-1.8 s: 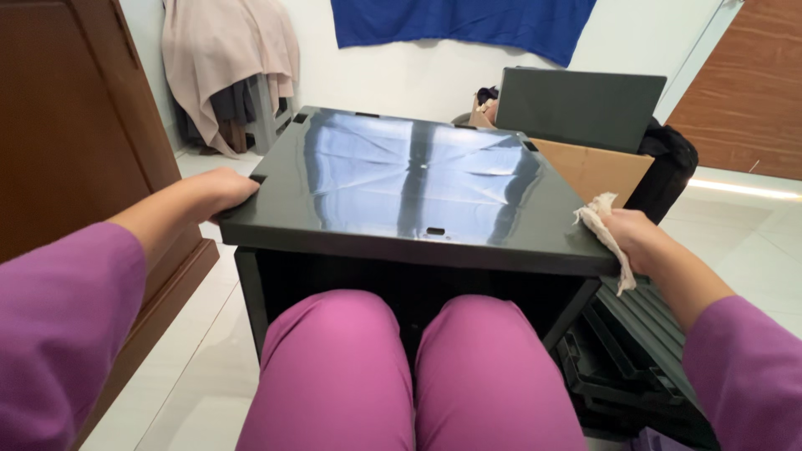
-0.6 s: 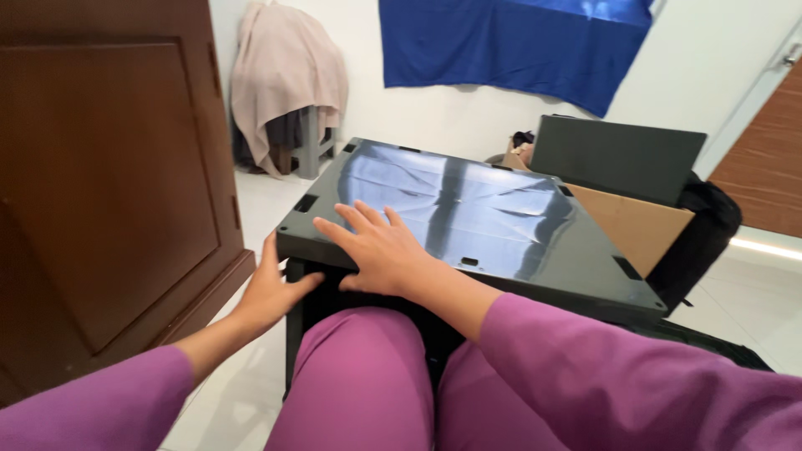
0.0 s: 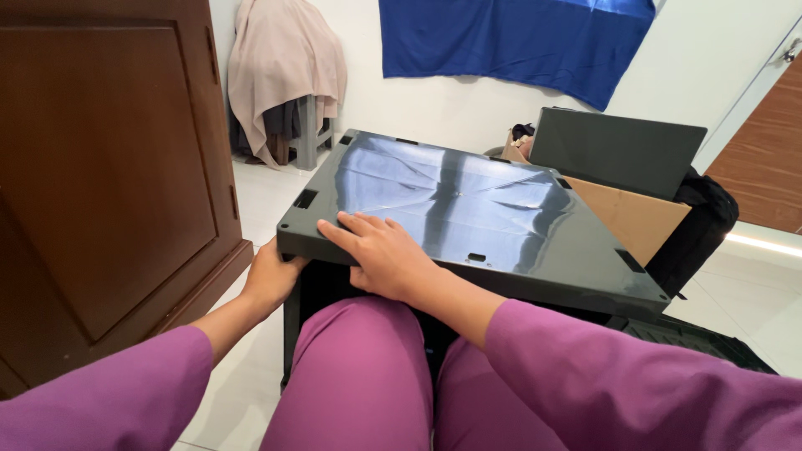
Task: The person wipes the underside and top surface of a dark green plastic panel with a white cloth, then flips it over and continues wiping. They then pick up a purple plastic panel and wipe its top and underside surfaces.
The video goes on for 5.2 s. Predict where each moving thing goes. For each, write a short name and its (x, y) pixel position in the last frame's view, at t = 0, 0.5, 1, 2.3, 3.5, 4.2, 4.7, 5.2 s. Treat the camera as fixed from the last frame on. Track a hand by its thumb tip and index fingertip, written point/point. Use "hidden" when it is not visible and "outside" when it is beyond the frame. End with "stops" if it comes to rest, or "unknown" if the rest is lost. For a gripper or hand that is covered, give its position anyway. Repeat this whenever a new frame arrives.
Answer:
dark green glossy plastic panel: (456, 204) (457, 206) (456, 209) (440, 233) (446, 257) (440, 258) stops
left hand: (310, 252)/(308, 237) (313, 255)/(310, 233) (267, 215)/(288, 200) (326, 169)/(320, 176) (476, 176)/(461, 182) (489, 174)/(480, 184) (491, 179)/(475, 185) (487, 181)/(471, 187)
right hand: (362, 274)/(323, 222) (364, 280)/(325, 229) (410, 224)/(411, 211) (551, 216)/(546, 227) (488, 179)/(488, 184) (492, 181)/(497, 186) stops

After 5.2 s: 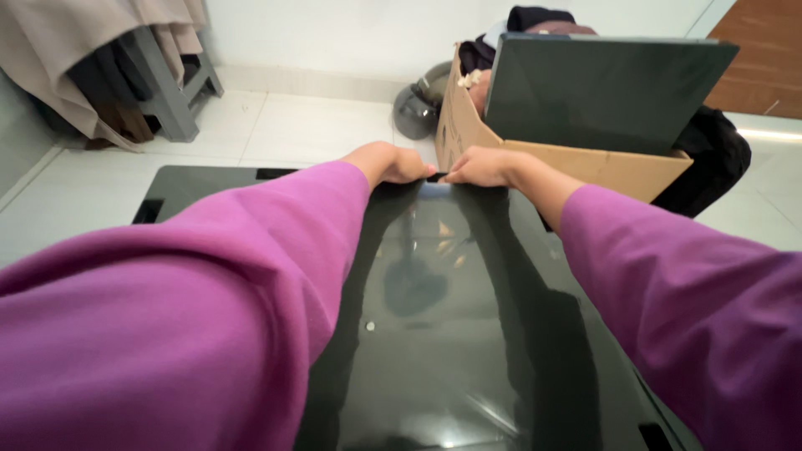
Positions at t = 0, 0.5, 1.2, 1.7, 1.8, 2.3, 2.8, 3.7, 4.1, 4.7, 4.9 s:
dark green glossy plastic panel: (373, 326) (367, 325) (383, 324) (398, 328) (393, 326) (354, 331) (377, 344) (377, 354) (381, 356) (346, 326) (357, 315)
left hand: (435, 170)/(413, 173) (426, 170)/(406, 174) (277, 178)/(261, 176) (295, 180)/(284, 184) (305, 181)/(296, 184) (464, 187)/(453, 176) (502, 205)/(512, 180) (507, 216)/(513, 192) (507, 218)/(514, 194) (232, 165)/(229, 164) (124, 196)/(124, 207)
right hand: (444, 181)/(454, 183) (442, 175)/(446, 183) (365, 167)/(374, 171) (315, 183)/(328, 187) (340, 179)/(353, 179) (540, 213)/(521, 222) (519, 237)/(503, 234) (543, 234)/(524, 229) (531, 226)/(520, 241) (531, 225)/(519, 236) (542, 236)/(534, 254)

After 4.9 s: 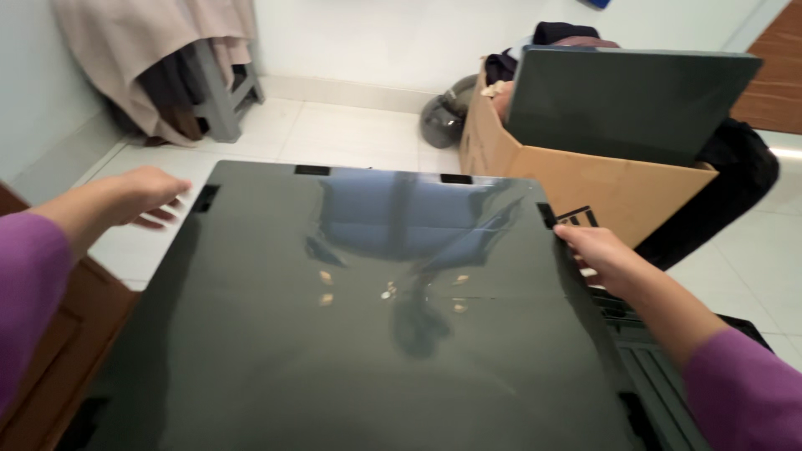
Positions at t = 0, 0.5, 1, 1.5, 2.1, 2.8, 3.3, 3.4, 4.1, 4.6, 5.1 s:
dark green glossy plastic panel: (385, 296) (371, 313) (340, 383) (337, 399) (350, 374) (332, 445) outside outside outside stops
left hand: (194, 182)/(192, 192) (202, 201)/(205, 221) (128, 333)/(121, 380) (104, 391)/(92, 420) (84, 432)/outside (82, 426)/outside (97, 413)/outside (105, 406)/(101, 450) (51, 397)/(78, 399) outside outside
right hand: (557, 227)/(550, 245) (565, 239)/(560, 263) (630, 378)/(626, 403) (632, 384)/(622, 384) (657, 427)/outside (673, 422)/outside (657, 412)/outside (659, 410)/outside outside outside outside

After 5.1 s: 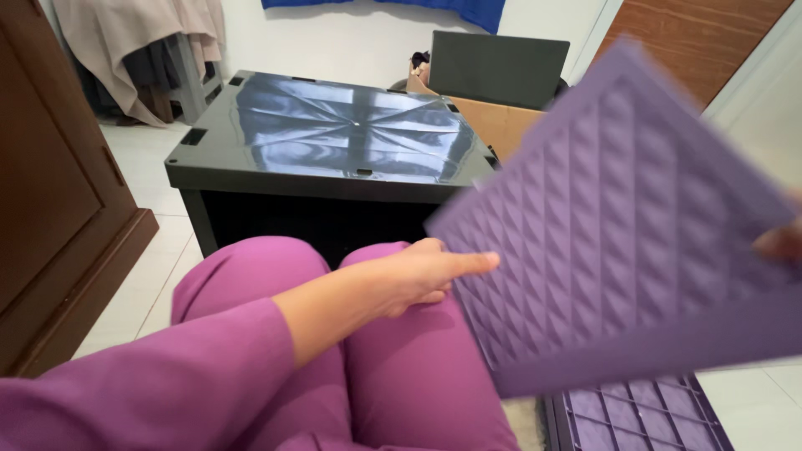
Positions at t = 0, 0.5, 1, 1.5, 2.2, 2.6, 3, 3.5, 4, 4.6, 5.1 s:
white cloth: (524, 425) (524, 425) (524, 425) (561, 450) (392, 354) (335, 359) (411, 228) (410, 314) (316, 392) (391, 364) (388, 389)
purple diamond-patterned plastic panel: (614, 244) (522, 215) (435, 264) (422, 285) (428, 302) (431, 318) (406, 321) (412, 314) (422, 357) (424, 345) (429, 302)
left hand: (487, 257)/(448, 261) (414, 212)/(412, 213) (330, 254)/(322, 259) (329, 279)/(322, 284) (299, 276)/(309, 304) (282, 282)/(299, 309) (267, 281)/(290, 334) (211, 280)/(272, 295) (380, 290)/(385, 239) (389, 283)/(404, 240) (392, 257)/(411, 211)
right hand: (710, 267)/(691, 251) (698, 240)/(654, 232) (579, 351)/(571, 354) (544, 395)/(549, 405) (403, 338)/(434, 266) (340, 395)/(329, 316) (399, 223)/(430, 187) (398, 329)/(404, 263) (320, 409)/(296, 339) (374, 401)/(406, 308) (397, 445)/(348, 393)

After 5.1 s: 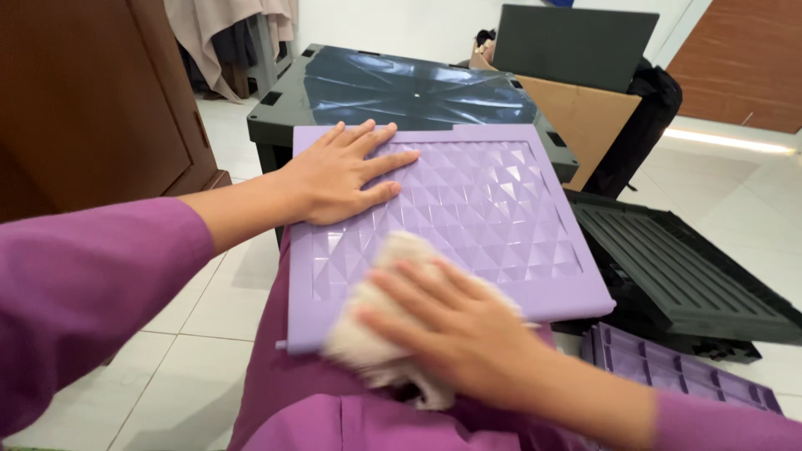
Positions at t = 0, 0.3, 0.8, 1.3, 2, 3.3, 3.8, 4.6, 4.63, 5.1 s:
white cloth: (395, 313) (350, 307) (475, 304) (464, 273) (451, 215) (550, 228) (559, 237) (328, 169) (321, 180) (294, 249)
purple diamond-patterned plastic panel: (432, 223) (434, 224) (428, 232) (433, 239) (430, 258) (434, 269) (438, 267) (445, 270) (447, 270) (448, 254)
left hand: (397, 195)/(414, 153) (404, 204)/(418, 155) (398, 211)/(413, 161) (425, 217)/(417, 161) (423, 279)/(416, 196) (432, 285)/(425, 195) (433, 282)/(430, 202) (430, 284)/(433, 248) (431, 285)/(432, 249) (470, 310)/(439, 235)
right hand: (404, 350)/(359, 301) (351, 358)/(315, 297) (475, 322)/(480, 256) (459, 281)/(469, 226) (451, 221)/(448, 176) (564, 221)/(562, 242) (569, 230)/(578, 241) (273, 218)/(294, 208) (272, 233)/(291, 221) (280, 350)/(281, 345)

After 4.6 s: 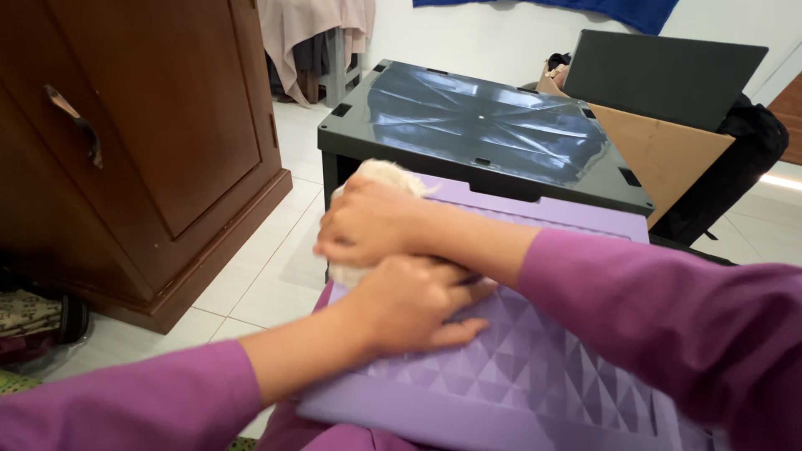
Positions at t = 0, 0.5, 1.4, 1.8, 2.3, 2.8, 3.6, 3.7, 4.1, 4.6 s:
white cloth: (378, 198) (344, 266) (488, 215) (496, 217) (595, 283) (567, 251) (633, 366) (631, 363) (686, 231) (654, 258)
purple diamond-patterned plastic panel: (497, 313) (501, 297) (495, 309) (492, 307) (492, 316) (495, 311) (486, 313) (483, 309) (514, 198) (508, 233)
left hand: (478, 327)/(484, 288) (518, 362)/(494, 275) (505, 372)/(488, 282) (499, 377)/(489, 287) (498, 378)/(485, 289) (505, 378)/(494, 288) (483, 323)/(456, 248) (454, 285)/(412, 208) (425, 163)/(355, 44) (352, 193)/(321, 151)
right hand: (324, 245)/(343, 235) (317, 368)/(318, 361) (474, 205)/(488, 206) (483, 203)/(497, 203) (587, 304)/(612, 255) (554, 268)/(579, 218) (646, 347)/(611, 360) (644, 345)/(607, 355) (697, 229)/(661, 226) (659, 289)/(656, 262)

